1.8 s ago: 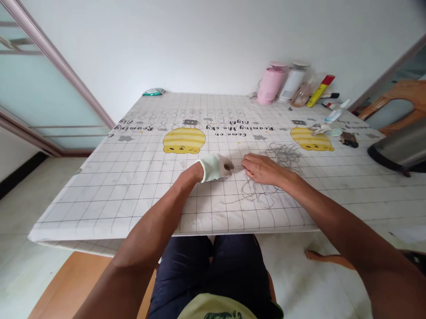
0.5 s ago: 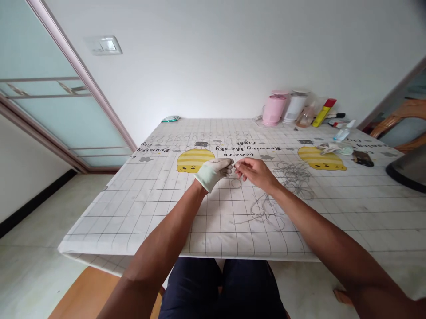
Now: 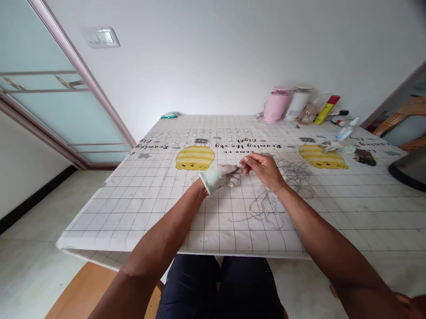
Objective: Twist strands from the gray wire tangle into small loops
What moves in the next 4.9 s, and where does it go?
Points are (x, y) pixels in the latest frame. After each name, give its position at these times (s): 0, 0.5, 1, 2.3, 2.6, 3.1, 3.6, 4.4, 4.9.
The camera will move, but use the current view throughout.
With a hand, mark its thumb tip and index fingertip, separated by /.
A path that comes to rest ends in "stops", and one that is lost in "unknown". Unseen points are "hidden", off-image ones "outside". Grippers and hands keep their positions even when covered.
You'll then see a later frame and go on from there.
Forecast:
thin gray wire strand: (240, 166) (243, 168) (243, 169) (237, 157) (238, 158) (241, 157) (243, 161) (243, 163) (247, 170)
right hand: (244, 158)/(241, 164) (244, 160)/(246, 171) (240, 165)/(250, 176) (242, 162)/(242, 171) (243, 164)/(244, 174) (246, 162)/(247, 168) (248, 161)/(248, 168) (247, 164)/(244, 173) (249, 166)/(241, 167)

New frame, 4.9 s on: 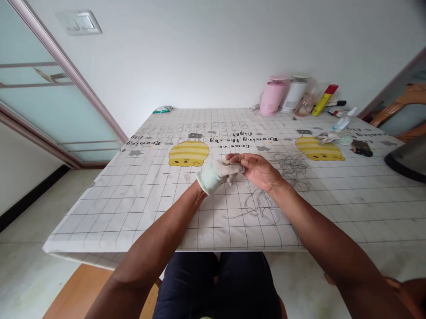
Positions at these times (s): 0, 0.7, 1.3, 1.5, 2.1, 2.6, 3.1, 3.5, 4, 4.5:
thin gray wire strand: (240, 165) (241, 160) (240, 159) (241, 159) (243, 154) (236, 156) (235, 157) stops
left hand: (245, 167)/(231, 179) (246, 162)/(233, 170) (242, 161)/(230, 172) (244, 162)/(231, 172) (237, 160)/(230, 167) (231, 161)/(226, 171) (231, 162)/(232, 168) (231, 162)/(232, 167) (231, 162)/(232, 168) (231, 161)/(229, 169)
right hand: (242, 160)/(234, 162) (241, 155)/(240, 155) (242, 155)/(237, 152) (244, 153)/(239, 149) (255, 145)/(251, 144) (241, 154)/(240, 147) (238, 153)/(236, 158) (240, 156)/(238, 160) (238, 156)/(237, 161) (242, 165)/(235, 160)

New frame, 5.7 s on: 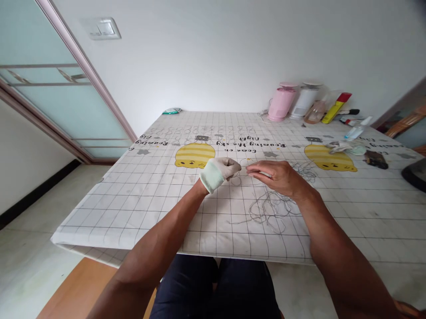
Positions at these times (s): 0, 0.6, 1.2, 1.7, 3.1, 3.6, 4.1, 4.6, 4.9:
thin gray wire strand: (244, 167) (243, 166) (243, 162) (247, 162) (240, 160) (240, 163) (240, 164) (245, 162) (266, 149)
left hand: (240, 167)/(236, 175) (240, 166)/(233, 176) (233, 155)/(236, 157) (245, 162)/(247, 169) (233, 156)/(235, 161) (235, 158)/(237, 164) (236, 158)/(238, 164) (233, 157)/(236, 162) (226, 156)/(229, 164)
right hand: (251, 175)/(246, 173) (247, 173)/(252, 179) (247, 168)/(250, 175) (247, 164)/(251, 174) (245, 166)/(246, 153) (240, 171)/(239, 159) (240, 170)/(244, 161) (251, 162)/(252, 170) (268, 145)/(270, 151)

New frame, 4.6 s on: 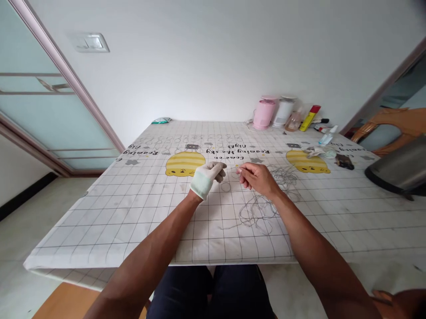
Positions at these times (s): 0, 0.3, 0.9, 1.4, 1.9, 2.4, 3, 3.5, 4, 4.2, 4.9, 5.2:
thin gray wire strand: (233, 169) (251, 156) (249, 147) (243, 151) (245, 150) hidden hidden hidden hidden hidden hidden hidden
curled gray wire strand: (226, 186) (226, 186) (226, 186) (226, 186) (226, 186) (226, 186) (232, 179) (230, 185) (228, 179) (230, 176) (224, 169) (222, 168)
left hand: (222, 165)/(224, 169) (215, 164)/(219, 172) (217, 168)/(220, 173) (219, 169)/(222, 173) (213, 166)/(216, 173) (207, 163)/(211, 171) (226, 187)/(231, 187) (223, 187)/(224, 187) (223, 178)/(226, 185) (225, 174)/(229, 178) (222, 167)/(223, 169) (219, 165)/(220, 171)
right hand: (237, 169)/(239, 177) (252, 153)/(255, 158) (247, 142)/(250, 141) (240, 148)/(243, 147) (243, 150)/(246, 150) (229, 185)/(228, 187) (235, 171)/(236, 174) (238, 194)/(236, 191) (233, 181)/(233, 185) (235, 175)/(234, 178) (227, 172)/(227, 174) (227, 174)/(228, 176)

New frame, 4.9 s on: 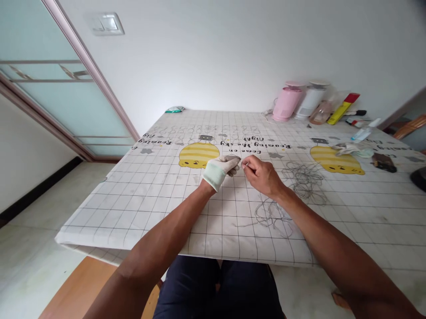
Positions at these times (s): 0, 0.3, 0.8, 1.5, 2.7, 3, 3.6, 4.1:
left hand: (240, 161)/(241, 163) (237, 158)/(237, 165) (239, 164)/(241, 164) (239, 162)/(241, 161) (241, 159)/(241, 165) (239, 161)/(244, 164) (236, 172)/(237, 171) (238, 167)/(241, 173)
right hand: (244, 166)/(244, 168) (245, 168)/(246, 171) (253, 170)/(251, 172) (257, 168)/(253, 165) (243, 159)/(235, 161) (243, 159)/(239, 161) stops

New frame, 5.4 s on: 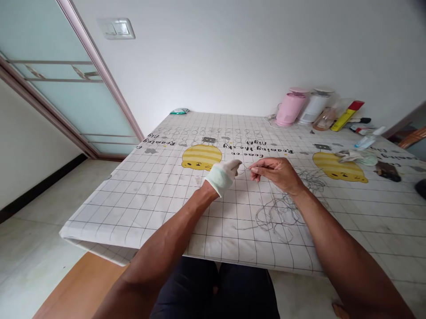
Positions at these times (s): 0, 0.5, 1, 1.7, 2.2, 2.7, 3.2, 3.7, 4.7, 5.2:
curled gray wire strand: (246, 167) (246, 169) (247, 154) (245, 160) (246, 157) (247, 163) (251, 161) (246, 165) stops
left hand: (236, 167)/(241, 165) (237, 168)/(242, 171) (235, 153)/(238, 160) (243, 155)/(239, 166) (242, 154)/(241, 161) (245, 160)/(245, 166) (246, 161)/(244, 165) (245, 165)/(245, 169) stops
right hand: (253, 169)/(250, 171) (253, 174)/(250, 174) (262, 156)/(257, 156) (251, 161)/(245, 161) (256, 157)/(250, 160) (255, 156)/(250, 161) (258, 156)/(254, 173) (246, 165)/(243, 167) (248, 165)/(245, 166) (250, 169)/(248, 179)

